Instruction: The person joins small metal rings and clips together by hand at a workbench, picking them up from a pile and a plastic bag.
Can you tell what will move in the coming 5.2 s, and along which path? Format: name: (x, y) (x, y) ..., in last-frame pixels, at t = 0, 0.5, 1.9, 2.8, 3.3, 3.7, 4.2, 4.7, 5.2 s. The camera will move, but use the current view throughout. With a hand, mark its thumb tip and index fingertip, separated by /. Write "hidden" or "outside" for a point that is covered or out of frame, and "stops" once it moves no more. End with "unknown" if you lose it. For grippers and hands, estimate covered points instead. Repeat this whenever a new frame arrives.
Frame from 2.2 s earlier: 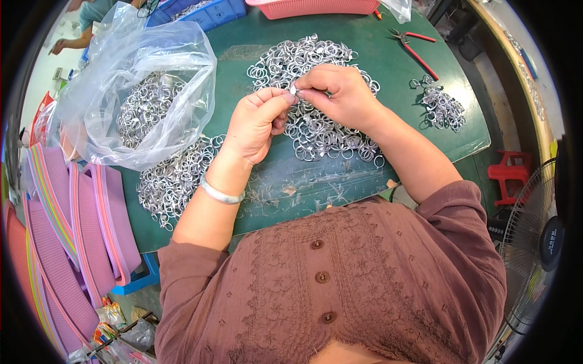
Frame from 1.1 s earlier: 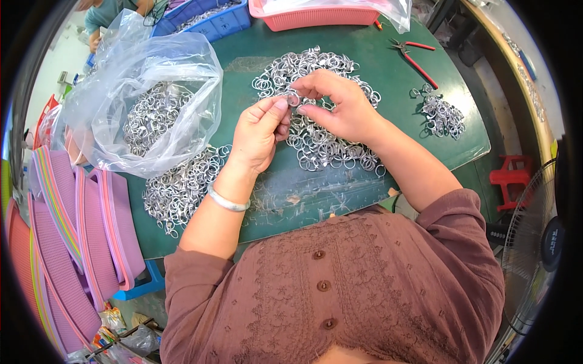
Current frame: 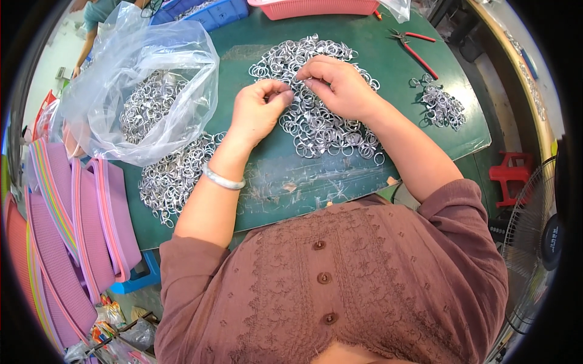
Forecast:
silver metal ring: (277, 101) (272, 113) hidden hidden hidden hidden hidden hidden hidden
silver metal ring: hidden (289, 87) (291, 87) (278, 84) (251, 100) hidden hidden hidden hidden
left hand: (288, 96)/(288, 92) (280, 85)/(284, 88) (281, 87)/(288, 90) (270, 82)/(286, 85) (251, 76)/(263, 76) (287, 102)/(282, 101) (281, 83)/(283, 90) (286, 87)/(286, 93) (294, 95)/(296, 92)
right hand: (311, 79)/(303, 74) (300, 95)/(289, 75) (301, 96)/(290, 77) (308, 84)/(300, 66) (308, 81)/(299, 65) (308, 82)/(299, 70) (297, 99)/(291, 78) (300, 95)/(286, 82) (302, 96)/(285, 80)

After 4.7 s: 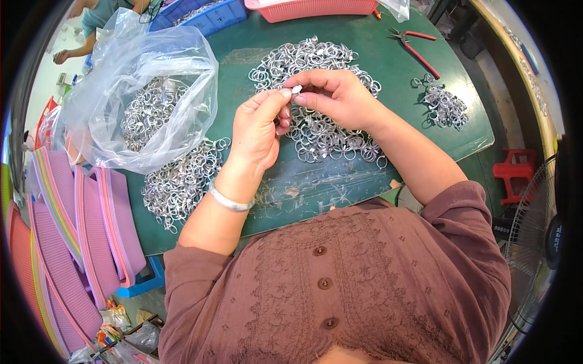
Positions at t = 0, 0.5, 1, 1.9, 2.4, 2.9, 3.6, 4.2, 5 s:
silver metal ring: (296, 91) (299, 94) (297, 93) (283, 91) (246, 124) hidden hidden hidden hidden
left hand: (286, 91)/(286, 98) (294, 100)/(296, 97) (290, 98)/(293, 92) (275, 90)/(295, 88) (238, 125)/(238, 121) (175, 116)/(175, 116) (175, 79)/(176, 67) (287, 112)/(287, 103) (286, 99)/(292, 97)
right hand: (300, 99)/(285, 86) (302, 100)/(284, 85) (304, 100)/(293, 82) (307, 87)/(300, 70) (315, 78)/(304, 70) (303, 115)/(291, 110) (301, 110)/(295, 109) (302, 97)/(301, 94) (301, 105)/(284, 88)

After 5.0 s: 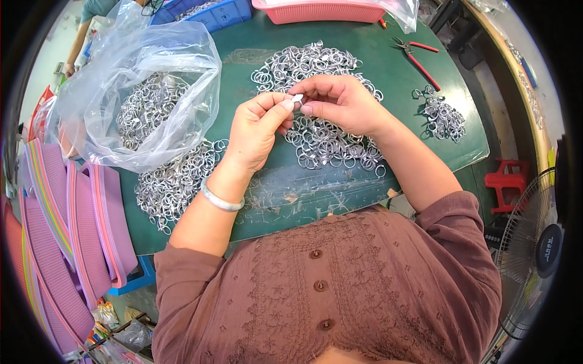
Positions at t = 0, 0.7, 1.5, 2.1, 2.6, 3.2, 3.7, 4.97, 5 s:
silver metal ring: (297, 100) (300, 101) (300, 98) (285, 96) hidden hidden hidden hidden hidden
left hand: (290, 104)/(296, 101) (291, 102)/(296, 103) (293, 101)/(298, 101) (273, 96)/(292, 93) (284, 114)/(288, 108) (287, 108)/(286, 103) (295, 106)/(294, 102) (291, 103)/(295, 102) (290, 103)/(295, 103)
right hand: (305, 110)/(289, 91) (302, 110)/(292, 93) (304, 105)/(297, 88) (311, 94)/(301, 75) (312, 92)/(301, 76) (309, 98)/(298, 93) (307, 113)/(291, 98) (306, 111)/(296, 93) (306, 111)/(296, 93)

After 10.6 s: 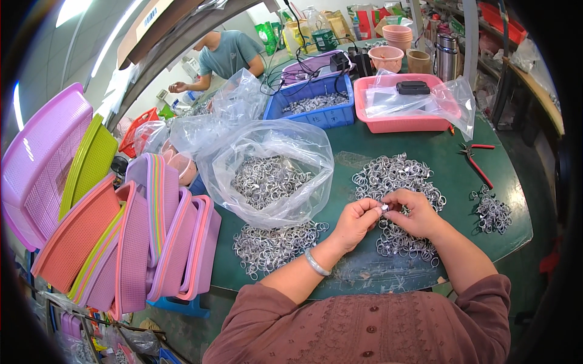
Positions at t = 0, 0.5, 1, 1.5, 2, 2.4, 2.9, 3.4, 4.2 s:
silver metal ring: (384, 207) (385, 207) (384, 208) (381, 206) (382, 205) (381, 205) (378, 200) (372, 199) hidden
right hand: (388, 215)/(386, 203) (387, 215)/(385, 203) (387, 215)/(385, 203) (385, 212)/(383, 199) (386, 212)/(383, 198) (388, 211)/(385, 198) (388, 208)/(385, 192) (390, 202)/(388, 191) (389, 203)/(386, 195)

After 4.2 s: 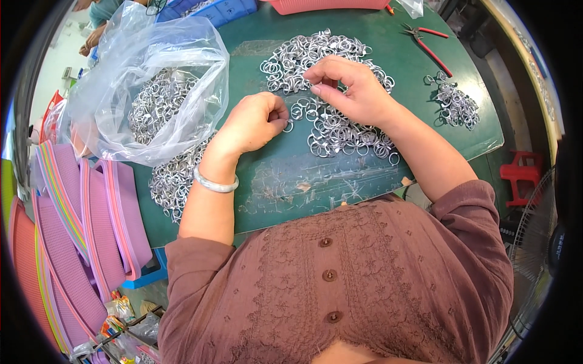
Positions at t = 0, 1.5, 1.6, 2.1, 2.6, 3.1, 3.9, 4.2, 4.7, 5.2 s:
silver metal ring: (288, 126) (313, 94) (312, 94) (307, 84) (297, 85) (292, 84) hidden hidden hidden hidden
silver metal ring: hidden hidden hidden hidden hidden hidden hidden (299, 102) (307, 89) (313, 90)
left hand: (282, 122)/(282, 116) (303, 103)/(306, 98) (305, 102)/(308, 96) (296, 89)/(305, 87) (289, 86)/(299, 86) (283, 83)/(298, 84) (292, 124)/(287, 115) (296, 101)/(297, 102) (298, 89)/(302, 91) (305, 95)/(310, 94)
right hand: (317, 88)/(310, 78) (319, 102)/(310, 88) (317, 100)/(312, 86) (317, 97)/(310, 76) (317, 97)/(308, 79) (318, 91)/(310, 79) (315, 89)/(309, 80) (316, 92)/(309, 80) (314, 98)/(305, 79) (317, 99)/(303, 83)

